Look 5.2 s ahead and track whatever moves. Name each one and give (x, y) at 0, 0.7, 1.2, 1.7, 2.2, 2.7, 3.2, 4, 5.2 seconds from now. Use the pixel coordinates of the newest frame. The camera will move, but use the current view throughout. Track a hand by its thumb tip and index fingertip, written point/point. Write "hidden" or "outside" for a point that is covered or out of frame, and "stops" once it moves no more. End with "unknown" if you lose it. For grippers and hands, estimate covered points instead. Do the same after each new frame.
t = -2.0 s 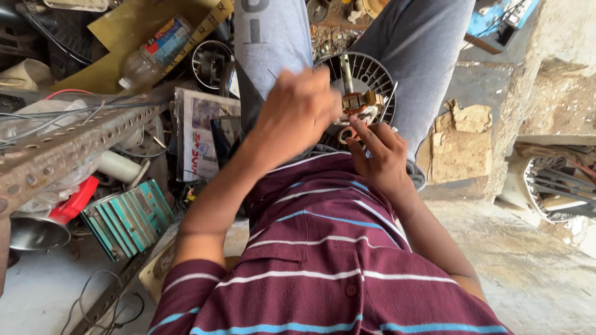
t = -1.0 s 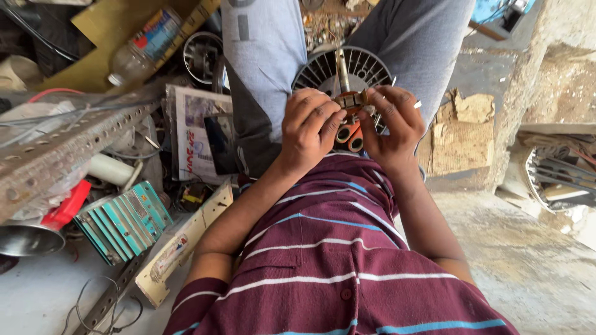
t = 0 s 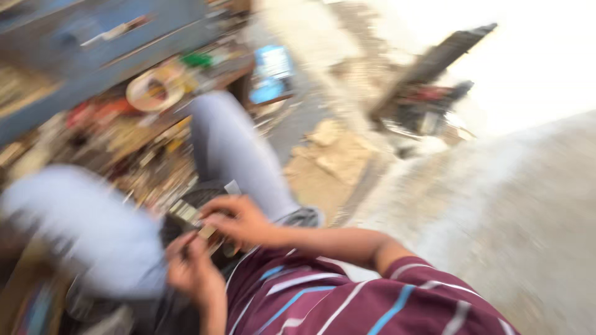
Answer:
small motor with metal shaft and copper coils: (200, 226) (198, 231) (204, 232) (215, 223) (215, 227) (213, 228) (210, 229) stops
thin copper wire strand: hidden (181, 229) (184, 220) (186, 212) (188, 203) (204, 210) (206, 212) (210, 215) (185, 218)
left hand: (195, 238)/(194, 235) (186, 237)/(176, 238) (187, 234)/(184, 238) (182, 227)/(172, 216) (185, 223)/(192, 216) (187, 229)/(198, 224) (191, 218)/(180, 220) (234, 256)/(228, 240) (148, 166)/(138, 176)
right hand: (212, 222)/(206, 216) (198, 219)/(203, 225) (201, 216)/(205, 225) (227, 188)/(213, 197) (186, 198)/(196, 205) (207, 209)/(206, 200) (217, 229)/(211, 215) (205, 206)/(201, 207) (183, 210)/(182, 206)

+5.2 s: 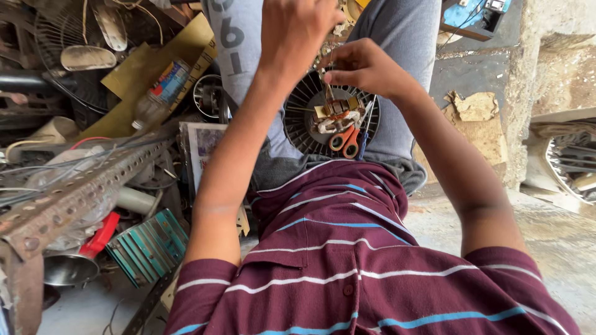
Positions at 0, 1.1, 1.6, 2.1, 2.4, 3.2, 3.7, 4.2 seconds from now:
thin copper wire strand: (330, 86) (335, 139) (326, 105) (332, 102) (336, 100) (325, 97) hidden hidden
left hand: (341, 10)/(329, 14) (338, 156)/(329, 151) (318, 94)/(307, 91) unknown
right hand: (332, 78)/(331, 74) (344, 143)/(340, 134) (335, 148)/(335, 123) (335, 75)/(336, 65) (347, 92)/(344, 88) (339, 151)/(339, 131) (349, 86)/(346, 80) (344, 144)/(341, 131)

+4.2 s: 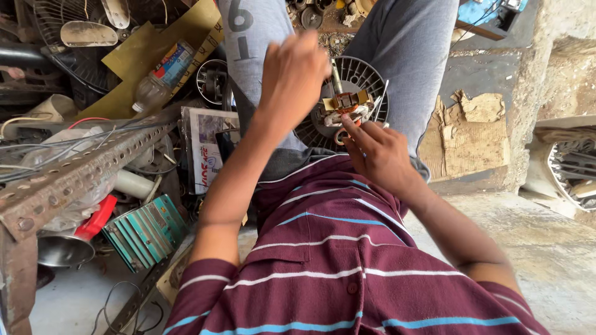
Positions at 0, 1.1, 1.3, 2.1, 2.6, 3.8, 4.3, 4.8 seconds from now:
left hand: (328, 61)/(317, 70) (337, 27)/(330, 26) (361, 42)/(357, 41) (348, 11)/(342, 17) (339, 147)/(340, 144) (321, 81)/(320, 87) (355, 104)/(357, 103) (327, 89)/(325, 95)
right hand: (350, 138)/(348, 124) (359, 109)/(364, 103) (353, 68)/(355, 61) (355, 91)/(361, 78) (363, 110)/(361, 103) (350, 142)/(347, 125) (354, 80)/(350, 72) (354, 137)/(348, 123)

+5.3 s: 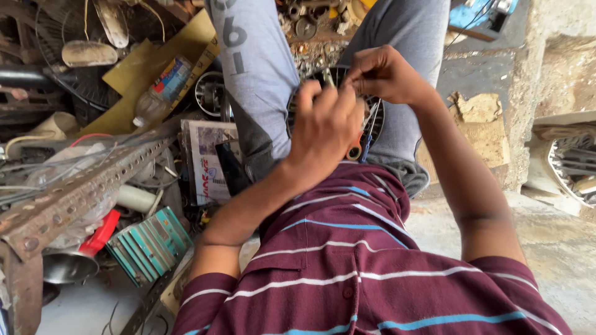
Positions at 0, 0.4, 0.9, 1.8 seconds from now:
left hand: (350, 109)/(350, 108) (327, 143)/(323, 150) (347, 55)/(347, 61) (335, 26)/(332, 27)
right hand: (349, 86)/(346, 83) (351, 147)/(345, 134) (343, 76)/(347, 66) (354, 109)/(359, 99)

